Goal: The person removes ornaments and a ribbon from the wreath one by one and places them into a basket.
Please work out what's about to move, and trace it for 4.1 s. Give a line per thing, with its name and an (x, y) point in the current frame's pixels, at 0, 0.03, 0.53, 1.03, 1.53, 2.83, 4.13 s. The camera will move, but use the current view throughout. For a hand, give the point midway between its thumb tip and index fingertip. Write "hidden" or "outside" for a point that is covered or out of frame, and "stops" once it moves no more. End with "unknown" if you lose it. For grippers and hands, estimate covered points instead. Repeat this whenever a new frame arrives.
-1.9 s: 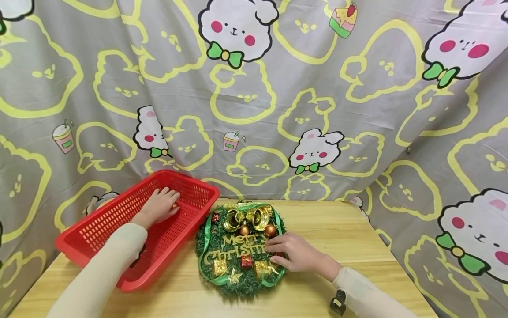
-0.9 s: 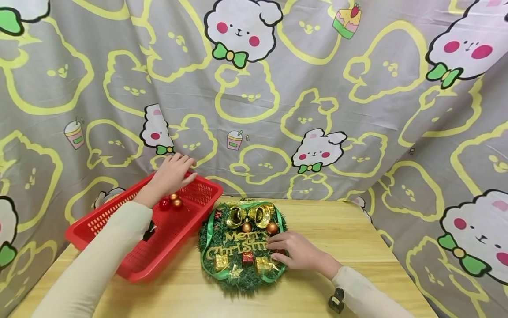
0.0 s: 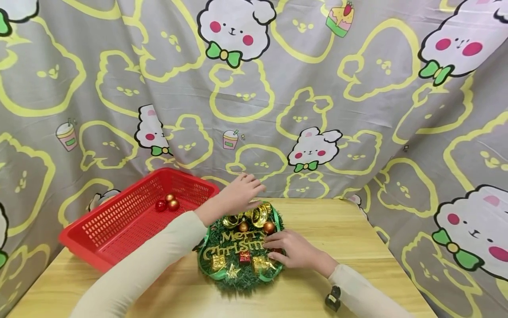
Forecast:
copper ball ornament: (269, 228) (269, 228) (269, 228) (269, 228) (270, 227) (266, 219) (253, 195)
left hand: (263, 198) (265, 199) (274, 216) (273, 224) (273, 229) (267, 220) (256, 199)

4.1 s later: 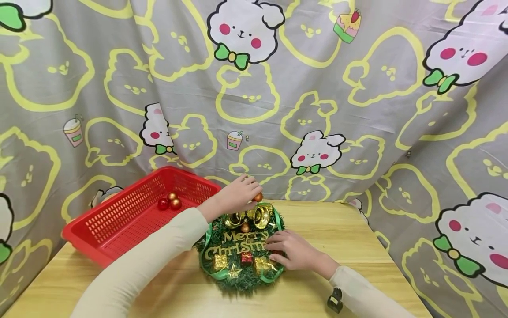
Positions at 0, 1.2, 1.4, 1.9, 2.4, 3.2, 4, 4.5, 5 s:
copper ball ornament: (257, 196) (203, 175) (192, 176) (174, 182) (182, 192) (185, 199) (183, 201) (184, 202) hidden
left hand: (260, 200) (203, 174) (191, 175) (172, 183) (182, 193) (184, 200) (182, 200) (183, 200) (184, 196)

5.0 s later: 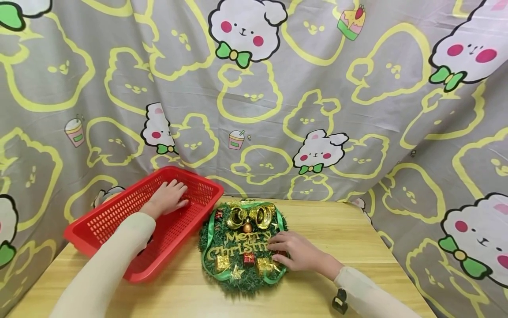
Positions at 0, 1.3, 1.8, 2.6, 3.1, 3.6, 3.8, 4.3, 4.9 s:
left hand: (186, 196) (241, 186) (254, 211) (251, 229) stops

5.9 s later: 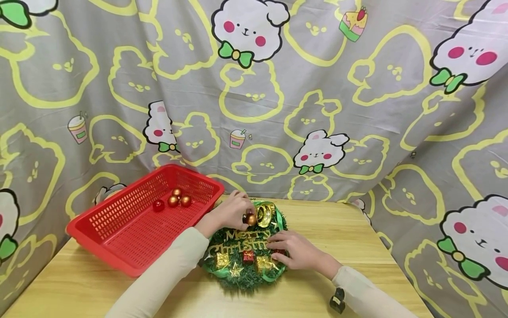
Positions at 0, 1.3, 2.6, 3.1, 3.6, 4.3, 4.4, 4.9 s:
copper ball ornament: (251, 219) (220, 172) (182, 193) (181, 200) (179, 202) stops
left hand: (251, 223) (219, 175) (180, 195) (179, 201) (177, 204) (176, 204) (176, 204) (178, 198)

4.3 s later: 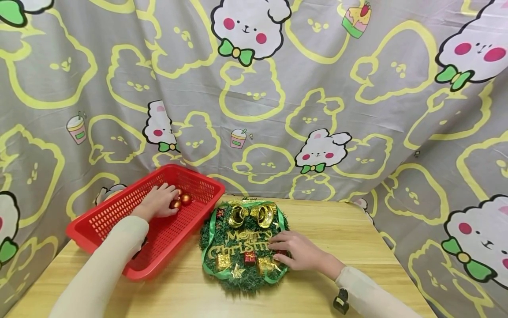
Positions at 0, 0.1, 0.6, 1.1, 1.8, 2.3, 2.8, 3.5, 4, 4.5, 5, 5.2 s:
green satin ribbon: (212, 230) (212, 230) (212, 230) (212, 230) (212, 230) (212, 230) (212, 230) (211, 244) (210, 244) (212, 236) (216, 229) (219, 226)
left hand: (176, 205) (176, 205) (179, 199) (202, 179) (241, 184) (252, 200) (251, 206) (249, 208) (249, 203) (248, 197) (247, 185) (245, 180)

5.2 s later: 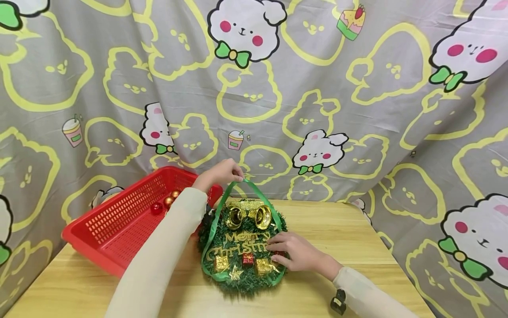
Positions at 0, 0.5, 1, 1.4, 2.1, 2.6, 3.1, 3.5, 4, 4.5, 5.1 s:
green satin ribbon: (214, 225) (222, 217) (218, 215) (210, 212) (199, 218) (200, 215) (215, 211) (226, 205) (234, 197) (233, 195) (231, 190)
left hand: (242, 181) (236, 171) (230, 160) (227, 156) (214, 159) (212, 150) (227, 142) (245, 139) (245, 123) (238, 119) (226, 108)

